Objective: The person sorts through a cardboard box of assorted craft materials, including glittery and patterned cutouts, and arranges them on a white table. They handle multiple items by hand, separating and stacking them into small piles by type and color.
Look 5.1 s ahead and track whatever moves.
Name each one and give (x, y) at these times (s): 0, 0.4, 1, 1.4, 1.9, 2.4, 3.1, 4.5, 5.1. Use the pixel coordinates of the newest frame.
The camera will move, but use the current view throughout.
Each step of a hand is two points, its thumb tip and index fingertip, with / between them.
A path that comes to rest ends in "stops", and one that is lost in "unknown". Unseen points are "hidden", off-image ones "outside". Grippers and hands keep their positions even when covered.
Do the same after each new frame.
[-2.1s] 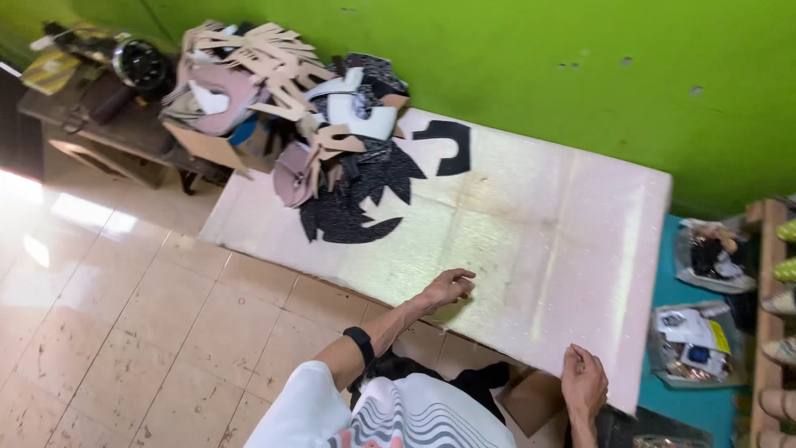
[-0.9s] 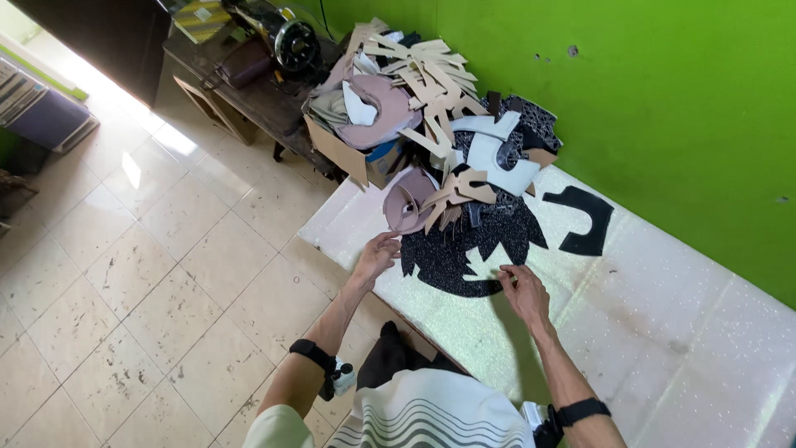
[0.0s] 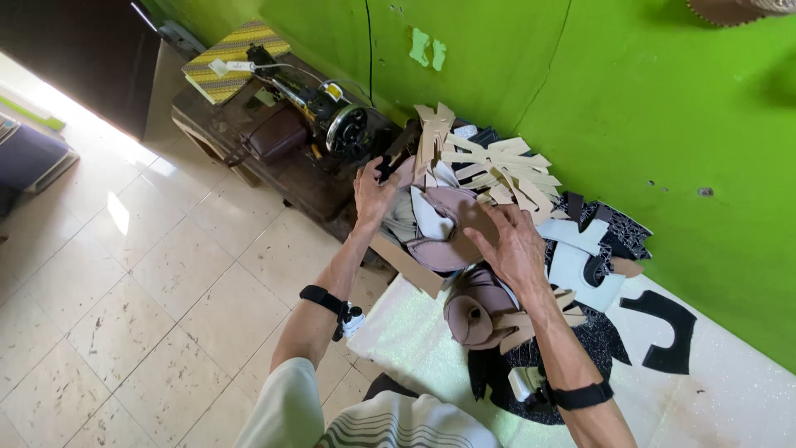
bunch of beige and mauve cutouts: (466, 193) (453, 208) (450, 199) (522, 225) (555, 326) (536, 362) stops
stack of silver and pink glitter cutouts: hidden hidden hidden hidden (443, 200) (457, 196) (453, 180) (518, 166) (518, 166)
stack of olive-beige cutouts: (398, 218) (398, 218) (398, 218) (398, 218) (398, 218) (398, 218) hidden (390, 233) (392, 243)
left hand: (399, 176)/(380, 160) (424, 134)/(385, 117) (428, 160)/(402, 123) (530, 192)/(499, 149) (563, 305)/(536, 250) (459, 188)/(444, 160) (432, 148)/(421, 138) (405, 228)/(386, 166) (399, 204)/(387, 177)
right hand: (467, 233)/(485, 206) (435, 224)/(464, 182) (434, 220)/(439, 186) (524, 263)/(542, 241) (538, 364)/(576, 333) (495, 226)/(533, 188) (491, 200)/(501, 192) (448, 172)/(481, 177) (444, 180)/(469, 184)

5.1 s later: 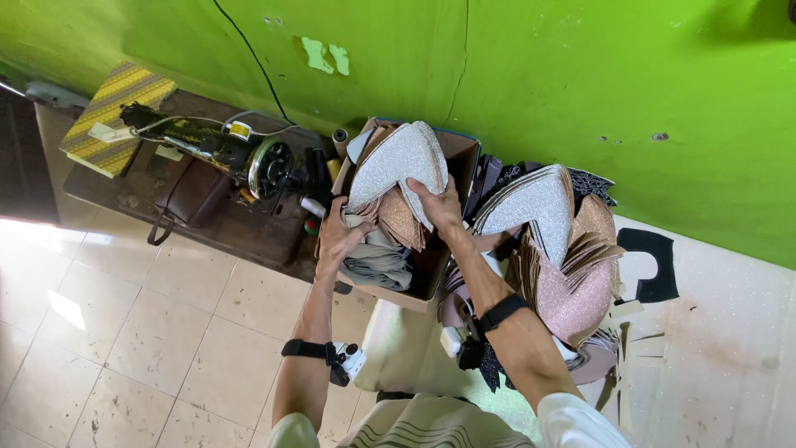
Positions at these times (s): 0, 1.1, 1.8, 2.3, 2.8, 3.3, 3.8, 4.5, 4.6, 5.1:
stack of silver and copper glitter cutouts with tan backs: (400, 180) (605, 243) (620, 254) (640, 289) stops
stack of olive-beige cutouts: (376, 259) (480, 231) (471, 222) (634, 203) (570, 176) (582, 169) stops
small bunch of gray-green and dark cutouts: hidden (364, 229) (364, 229) (364, 229) (360, 233) (364, 229) (574, 201) (572, 212) stops
left hand: (370, 223)/(345, 196) (593, 250)/(636, 236) (595, 302)/(630, 292) (481, 233)/(482, 218) (409, 246)/(365, 191) (389, 238)/(374, 202) (576, 236)/(553, 168) (389, 188)/(361, 181) (386, 190)/(360, 186) (382, 201)/(373, 211)
right hand: (409, 183)/(435, 173) (690, 284)/(737, 285) (509, 236)/(494, 204) (676, 225)/(690, 207) (611, 192)/(609, 173) (610, 202)/(665, 169) (635, 205)/(680, 180) (442, 192)/(451, 179) (423, 186)/(432, 175) (428, 191)/(446, 148)

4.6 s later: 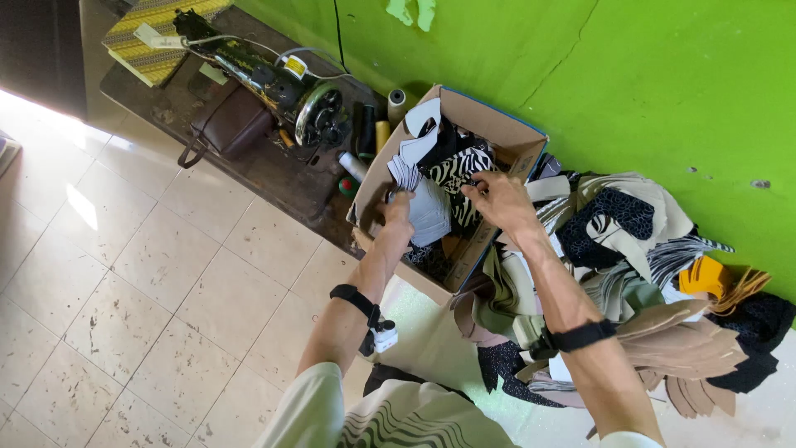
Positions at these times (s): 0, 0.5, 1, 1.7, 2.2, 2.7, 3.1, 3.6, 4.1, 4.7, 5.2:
stack of light blue-gray cutouts: (425, 205) (420, 200) (410, 196) (375, 187) (400, 206) (600, 308) (565, 265) stops
stack of zebra-print cutouts: (460, 177) (454, 177) (444, 168) (508, 142) (552, 150) (682, 263) (682, 263) (682, 263) (682, 263) hidden hidden
bunch of black sequin straps: hidden hidden hidden (427, 256) (427, 256) (427, 256) (445, 183) (436, 178) (445, 186) (638, 242) (620, 271)
rose-gold glitter V-shaped cutout: hidden hidden hidden hidden hidden hidden hidden hidden hidden (422, 187) (448, 190)
left hand: (417, 180)/(390, 170) (407, 190)/(394, 197) (407, 197)/(388, 188) (366, 176)/(345, 145) (393, 183)/(367, 148) (605, 263)/(589, 208) (428, 180)/(405, 166) (429, 191)/(401, 174) (443, 169)/(427, 165) (490, 196)/(487, 179) (478, 210)/(427, 190)
right hand: (465, 189)/(475, 178) (459, 190)/(487, 148) (456, 169)/(474, 146) (524, 157)/(524, 131) (573, 162)/(571, 137) (753, 284)/outside (482, 199)/(496, 189) (427, 204)/(468, 177) (443, 188)/(459, 151) (651, 284)/(728, 264) (639, 243)/(694, 226)

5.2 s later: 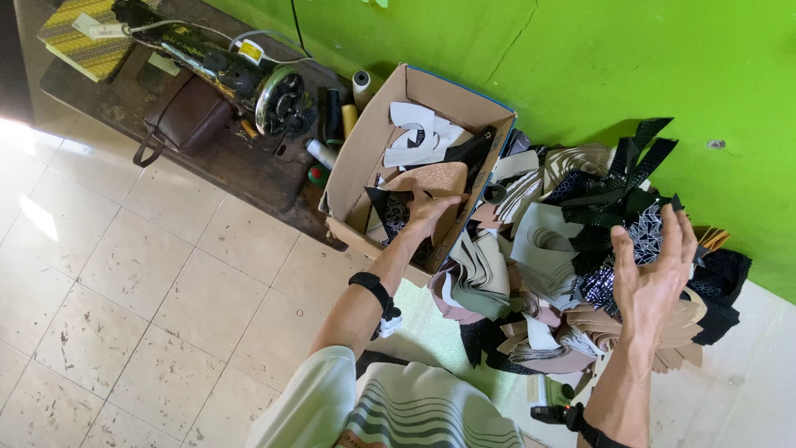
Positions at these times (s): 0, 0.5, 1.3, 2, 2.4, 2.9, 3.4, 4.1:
rose-gold glitter V-shaped cutout: (429, 180) (558, 182) (648, 221) stops
large black cutout: hidden (437, 189) (427, 174) (375, 92) (376, 87) (383, 151) (404, 212) (404, 212)
white-backed zebra cutouts: (420, 134) (420, 134) (420, 134) (420, 134) (420, 134) (420, 134) (420, 134) (375, 125)
cardboard shoe box: (419, 171) (419, 171) (419, 171) (419, 171) (392, 193) (383, 193) (399, 188) (406, 191)
left hand: (459, 200)/(408, 181) (542, 244)/(544, 217) (411, 180)/(406, 167) (363, 152)/(352, 125) (359, 146)/(347, 121) (373, 216)/(376, 171) (436, 184)/(421, 194) (401, 150)/(395, 131)
right hand: (615, 228)/(666, 209) (576, 213)/(568, 206) (669, 250)/(719, 240) (422, 227)/(432, 204) (412, 248)/(414, 217) (406, 283)/(387, 233) (433, 243)/(431, 231) (434, 231)/(430, 218)

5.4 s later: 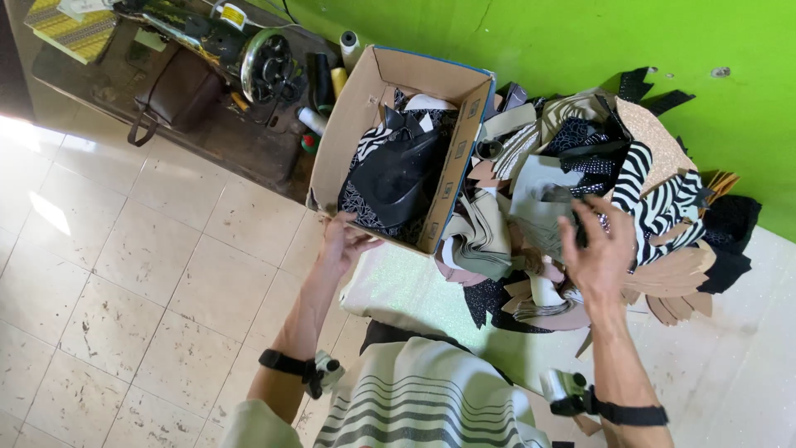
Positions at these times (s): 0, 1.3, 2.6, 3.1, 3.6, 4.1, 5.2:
stack of light blue-gray cutouts: (541, 199) (566, 221) (581, 221) (487, 209) (522, 208) (506, 206) (506, 206)
bunch of black sequin straps: (591, 168) (591, 168) (591, 168) (591, 168) (591, 168) (709, 212) (767, 340)
left hand: (353, 214)/(340, 210) (405, 293)/(398, 272) (619, 236)/(597, 218) (501, 203)/(468, 181) (576, 237)/(563, 202) (712, 295)/(724, 269) (729, 366)/(721, 344)
right hand: (562, 219)/(577, 204) (559, 278)/(561, 228) (590, 321)/(598, 281) (694, 288)/(694, 275) (622, 256)/(615, 236) (678, 256)/(727, 231) (762, 373)/(746, 363)

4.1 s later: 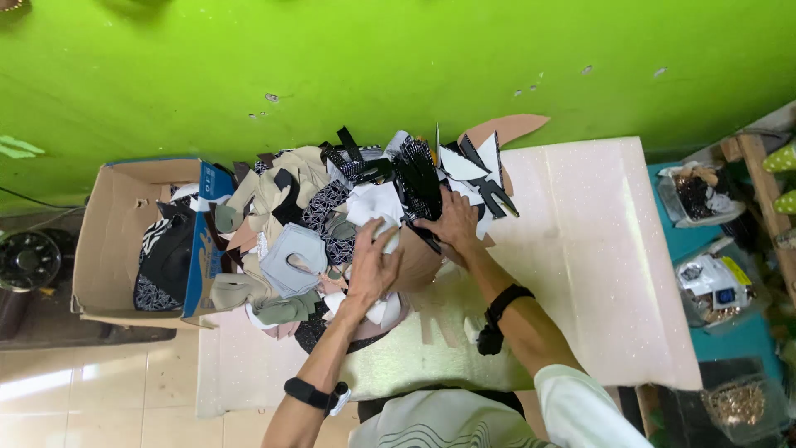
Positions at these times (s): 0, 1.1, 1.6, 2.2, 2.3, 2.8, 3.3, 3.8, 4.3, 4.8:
bunch of black sequin straps: (419, 180) (526, 247) (526, 268) (522, 269) (519, 272) (516, 283) (521, 286) (513, 287) (516, 290) (521, 286)
black sequin H-shaped strap: hidden hidden hidden hidden hidden hidden (603, 281) (656, 269) (678, 262) (673, 265)
left hand: (399, 247)/(392, 224) (546, 286)/(535, 270) (573, 286)/(561, 284) (591, 278)/(572, 270) (594, 277)/(572, 271) (589, 286)/(571, 279) (588, 289)/(575, 280) (587, 294)/(579, 280) stops
right hand: (414, 225)/(444, 186) (602, 275)/(591, 273) (602, 284)/(606, 274) (687, 285)/(686, 280) (692, 288)/(695, 284) (646, 275)/(643, 273) (612, 288)/(611, 283) (665, 278)/(666, 273) (684, 269)/(697, 263) (605, 295)/(607, 285)

